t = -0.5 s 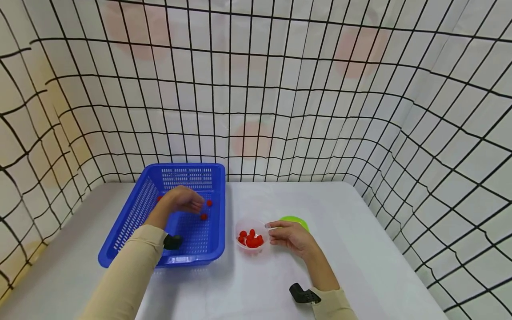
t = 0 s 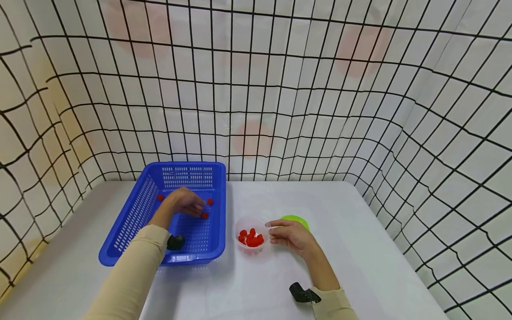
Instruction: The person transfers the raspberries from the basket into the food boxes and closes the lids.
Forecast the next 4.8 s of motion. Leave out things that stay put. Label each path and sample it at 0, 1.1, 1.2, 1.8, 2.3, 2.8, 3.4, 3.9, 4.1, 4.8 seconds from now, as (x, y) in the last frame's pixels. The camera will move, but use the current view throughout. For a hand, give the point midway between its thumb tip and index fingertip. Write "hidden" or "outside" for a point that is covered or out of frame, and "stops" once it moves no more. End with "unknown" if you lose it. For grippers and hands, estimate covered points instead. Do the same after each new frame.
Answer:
red raspberry: (205, 215) (205, 218) (205, 218) (207, 220) (209, 220) (208, 214) (232, 205) (245, 214) (247, 214) hidden
left hand: (208, 204) (210, 215) (210, 215) (212, 217) (214, 216) (213, 209) (235, 201) (249, 209) (251, 211) (236, 190)

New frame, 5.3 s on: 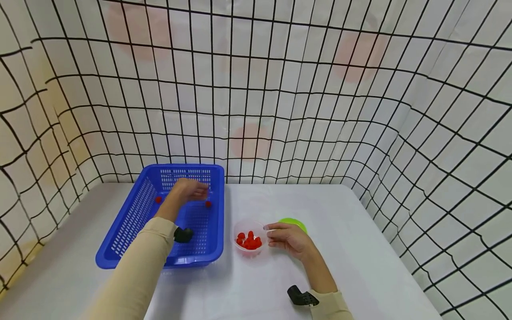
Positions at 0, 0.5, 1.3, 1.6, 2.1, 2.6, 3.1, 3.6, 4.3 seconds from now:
red raspberry: (208, 204) (208, 204) (210, 206) (210, 207) (211, 207) (211, 194) (228, 182) (251, 213) (250, 225)
left hand: (211, 187) (208, 194) (212, 202) (214, 204) (214, 203) (215, 190) (231, 180) (255, 209) (255, 221)

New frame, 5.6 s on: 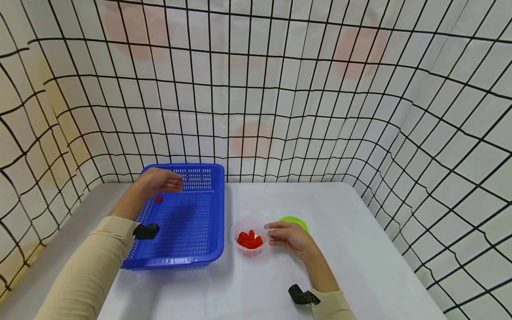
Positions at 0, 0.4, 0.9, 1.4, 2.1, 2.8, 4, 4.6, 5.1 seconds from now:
red raspberry: (159, 200) hidden hidden hidden (164, 200) (164, 202) (192, 197) (225, 197) (248, 213)
left hand: (185, 178) (171, 186) (170, 186) (165, 190) (166, 193) (169, 197) (198, 193) (229, 194) (253, 209)

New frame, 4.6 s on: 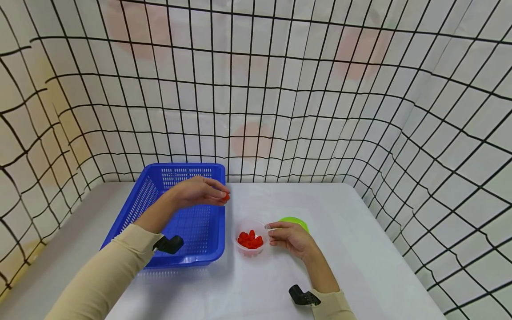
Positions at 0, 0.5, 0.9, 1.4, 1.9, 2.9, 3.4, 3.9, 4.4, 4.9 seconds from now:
red raspberry: (226, 197) (249, 214) (253, 221) (253, 221) hidden hidden hidden hidden hidden hidden
left hand: (230, 194) (254, 209) (258, 217) (258, 218) (258, 216) (233, 198) (257, 194) (284, 206) stops
right hand: (272, 228) (272, 228) (272, 227) (271, 227) (271, 228) (271, 229) (285, 221) (307, 215) (313, 219) (312, 223)

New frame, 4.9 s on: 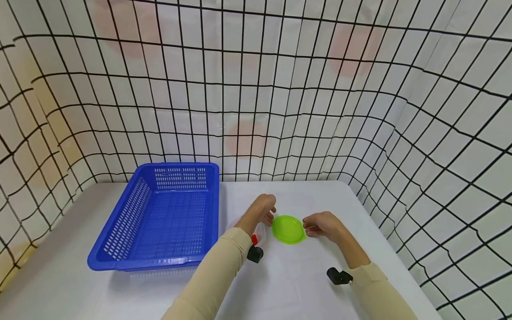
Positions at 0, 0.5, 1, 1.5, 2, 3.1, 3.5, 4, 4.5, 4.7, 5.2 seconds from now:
round green lid: (288, 229) (290, 229) (293, 226) (294, 227) (290, 219) (253, 210) (247, 216) (246, 224) (244, 227) stops
left hand: (277, 206) (280, 206) (279, 201) (279, 202) (278, 199) (243, 200) (239, 209) (238, 216) (237, 219) (237, 219) (242, 214)
right hand: (307, 221) (308, 221) (311, 217) (312, 217) (312, 210) (276, 205) (270, 209) (267, 215) (266, 218) stops

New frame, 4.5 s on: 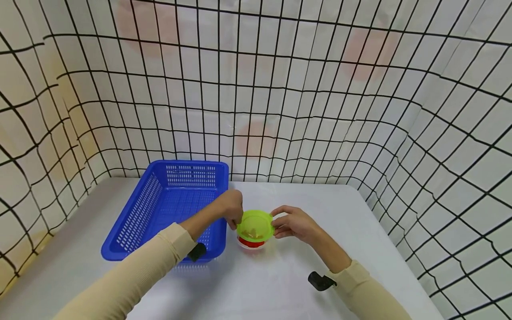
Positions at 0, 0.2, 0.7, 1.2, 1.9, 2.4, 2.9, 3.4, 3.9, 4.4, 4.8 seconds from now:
left hand: (245, 219) (246, 219) (251, 213) (252, 215) (254, 215) (256, 205) (259, 222) (252, 227) stops

